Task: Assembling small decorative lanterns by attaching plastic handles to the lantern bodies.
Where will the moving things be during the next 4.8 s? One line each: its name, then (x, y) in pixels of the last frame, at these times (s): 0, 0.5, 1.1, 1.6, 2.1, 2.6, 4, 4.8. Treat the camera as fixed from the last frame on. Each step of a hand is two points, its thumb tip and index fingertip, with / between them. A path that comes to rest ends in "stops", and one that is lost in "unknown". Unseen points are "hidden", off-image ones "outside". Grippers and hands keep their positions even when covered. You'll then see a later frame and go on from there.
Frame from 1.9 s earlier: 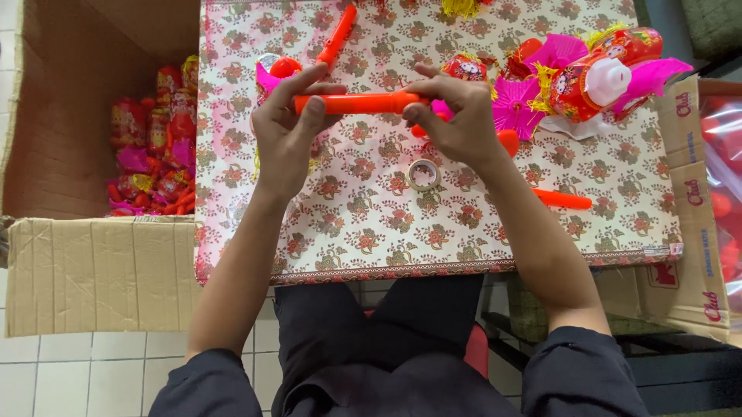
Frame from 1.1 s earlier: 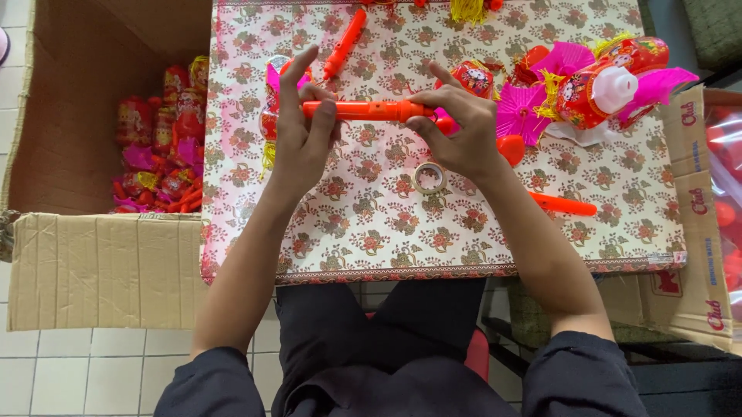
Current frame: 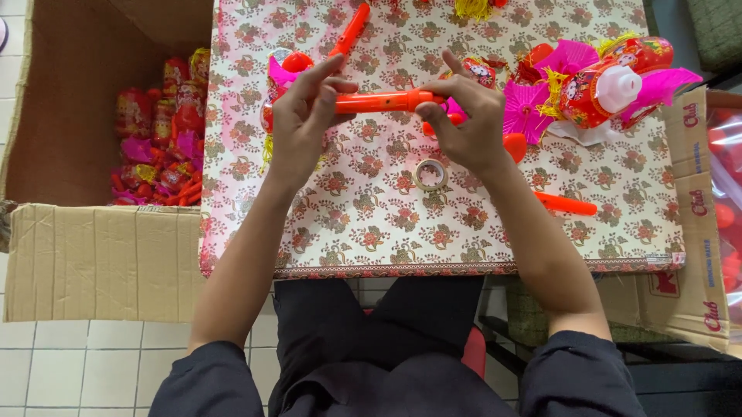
orange plastic handle tube: (366, 103) (368, 106) (369, 108) (371, 123) (370, 123) (366, 119) (320, 94) (301, 88)
red lantern with pink top and yellow fringe: (477, 75) (477, 75) (477, 75) (477, 75) (477, 75) (468, 96) (424, 106) (406, 113)
small orange handle cap: (424, 100) (423, 102) (418, 103) (409, 111) (401, 107) (393, 105) (333, 51) (315, 52)
left hand: (338, 92)/(342, 61) (360, 114)/(359, 85) (354, 107)/(357, 94) (361, 129)/(370, 94) (370, 130)/(375, 133) (362, 121)/(367, 137) (310, 81)/(342, 106) (298, 78)/(315, 110)
right hand: (418, 106)/(421, 90) (419, 100)/(420, 99) (403, 111)/(409, 92) (397, 120)/(407, 121) (406, 115)/(406, 99) (489, 91)/(464, 64) (451, 118)/(458, 109) (428, 128)/(437, 117)

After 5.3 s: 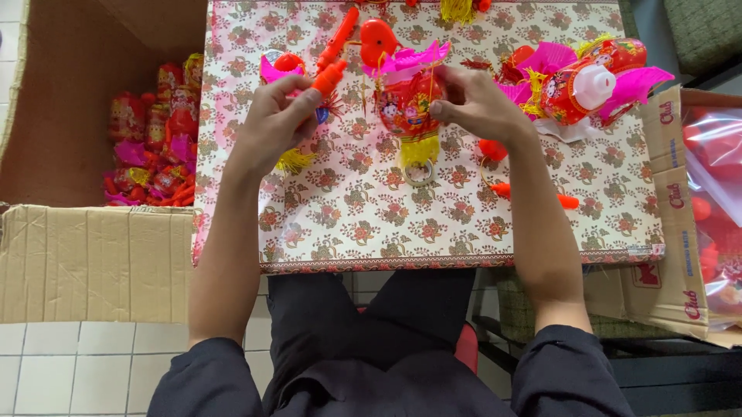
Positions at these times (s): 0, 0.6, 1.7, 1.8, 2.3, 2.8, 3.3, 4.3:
orange plastic handle tube: (315, 93) (331, 130) (351, 143) (350, 142) (346, 141) (340, 118) (352, 121) (346, 135)
red lantern with pink top and yellow fringe: (412, 102) (454, 100) (465, 109) stops
small orange handle cap: (335, 71) (371, 123) (383, 137) (382, 136) (375, 136) (386, 117) hidden hidden
left hand: (321, 95)/(329, 104) (349, 143)/(346, 121) (365, 153)/(367, 135) (364, 152)/(366, 135) (362, 151)/(363, 135) (352, 126)/(347, 105) (371, 141)/(360, 109) (354, 136)/(352, 131)
right hand: (429, 110)/(438, 109) (454, 136)/(448, 69) (373, 145)/(378, 131) (374, 145)/(379, 131) (369, 147)/(374, 124) (378, 128)/(382, 106) (365, 133)/(365, 104) (359, 137)/(358, 118)

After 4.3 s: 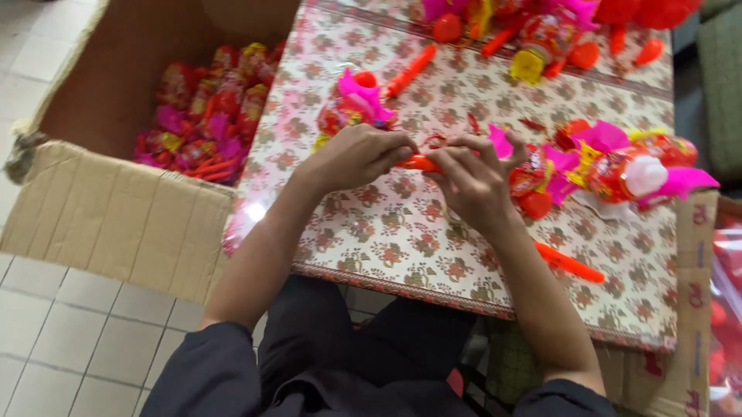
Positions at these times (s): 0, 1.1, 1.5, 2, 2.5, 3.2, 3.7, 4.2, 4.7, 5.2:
orange plastic handle tube: (406, 161) (402, 174) (401, 167) (401, 147) (409, 157) (416, 162) (417, 163) (426, 177) (433, 173) (434, 175)
small orange handle cap: hidden (444, 170) (446, 166) (421, 185) (436, 176) stops
blue and white battery: hidden hidden hidden (409, 121) (430, 144) (445, 144) (468, 206) (461, 208) stops
left hand: (412, 164)/(408, 158) (413, 161)/(406, 189) (412, 165)/(416, 170) (404, 134)/(420, 123) (417, 148)/(428, 154) (425, 160)/(432, 146) (429, 160)/(434, 145) (437, 176)/(447, 163) (446, 187)/(455, 173) (445, 185)/(451, 175)
right hand: (420, 167)/(424, 149) (426, 176)/(431, 160) (432, 171)/(436, 156) (412, 183)/(418, 174) (432, 158)/(438, 135) (455, 135)/(455, 128) (481, 209)/(481, 198) (476, 211)/(478, 206) (467, 188)/(464, 168) (472, 191)/(467, 179)

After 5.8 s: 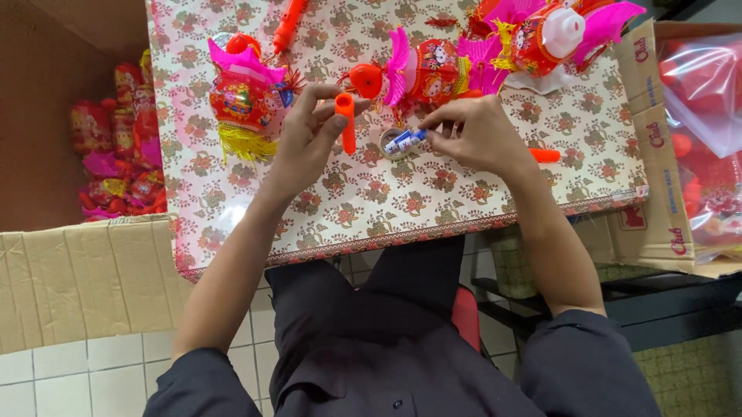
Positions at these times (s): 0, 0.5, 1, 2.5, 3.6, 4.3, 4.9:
orange plastic handle tube: (347, 123) (297, 95) (273, 115) (303, 128) (282, 104) stops
small orange handle cap: (304, 125) (304, 125) (285, 125) (274, 122) (282, 114) (272, 112) (279, 106)
left hand: (351, 115)/(352, 96) (291, 85)/(287, 69) (264, 103)/(267, 85) (299, 126)/(305, 120) (233, 95)/(242, 76) (259, 102)/(242, 82) (253, 96)/(227, 58)
right hand: (429, 139)/(424, 129) (412, 141)/(409, 129) (330, 125)/(317, 111) (325, 126)/(319, 112) (318, 111)/(322, 98) (321, 115)/(324, 91) (323, 109)/(325, 92)

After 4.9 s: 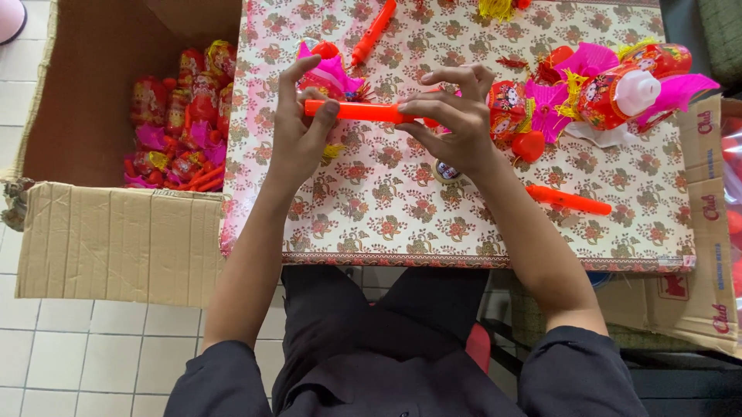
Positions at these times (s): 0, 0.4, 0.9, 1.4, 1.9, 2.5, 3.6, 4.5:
orange plastic handle tube: (355, 111) (360, 105) (362, 105) (363, 110) (373, 111) (417, 131) (411, 170) (411, 170)
red lantern with pink top and yellow fringe: (506, 110) (506, 110) (506, 110) (506, 110) (506, 110) (506, 110) (504, 119) (408, 86)
small orange handle cap: (407, 114) (414, 111) (415, 111) (413, 111) (417, 110) (413, 123) hidden (420, 183)
white wiping tissue: (601, 134) (601, 134) (601, 134) (601, 134) (601, 134) (601, 134) (604, 138) (448, 68)
red lantern with white cap: (617, 97) (617, 97) (617, 97) (617, 97) (617, 97) (617, 97) (602, 91) (585, 94)
left hand: (336, 100)/(320, 62) (336, 106)/(336, 70) (342, 107)/(333, 73) (334, 101)/(343, 94) (344, 118)/(348, 87) (373, 143)/(381, 98) (512, 158)/(533, 78) (391, 76)/(400, 38)
right hand: (395, 124)/(402, 108) (399, 121)/(410, 102) (400, 123)/(410, 102) (400, 122)/(408, 104) (405, 118)/(413, 100) (393, 132)/(398, 119) (611, 140)/(621, 138) (438, 90)/(454, 72)

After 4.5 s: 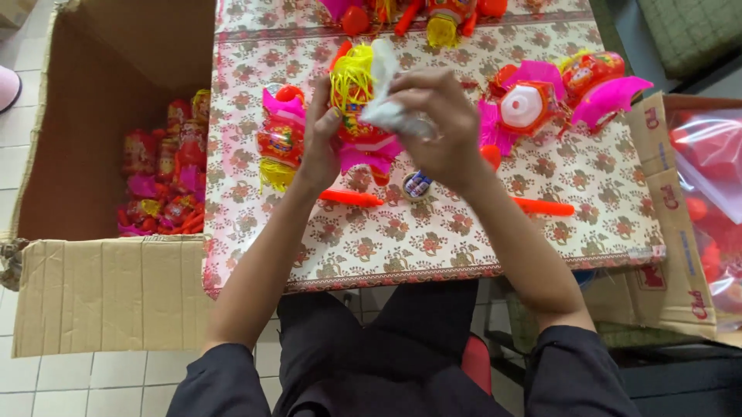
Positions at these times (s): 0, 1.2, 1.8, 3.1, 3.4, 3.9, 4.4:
orange plastic handle tube: (345, 198) (345, 198) (345, 198) (360, 175) (360, 178) (360, 183) (354, 166)
red lantern with pink top and yellow fringe: (362, 116) (363, 121) (370, 125) (371, 122) (376, 132) (356, 111) (357, 90)
white wiping tissue: (388, 98) (393, 115) (403, 97) (398, 114) (395, 105) (380, 134) (392, 110)
left hand: (341, 110)/(348, 76) (338, 107)/(341, 81) (358, 126)/(363, 92) (357, 128)/(360, 97) (378, 145)/(368, 92) (338, 114)/(341, 83) (330, 97)/(330, 78)
right hand: (384, 118)/(394, 101) (395, 114)/(401, 111) (406, 104)/(409, 103) (403, 113)/(413, 108) (403, 104)/(412, 97) (384, 130)/(392, 125) (401, 108)/(404, 96)

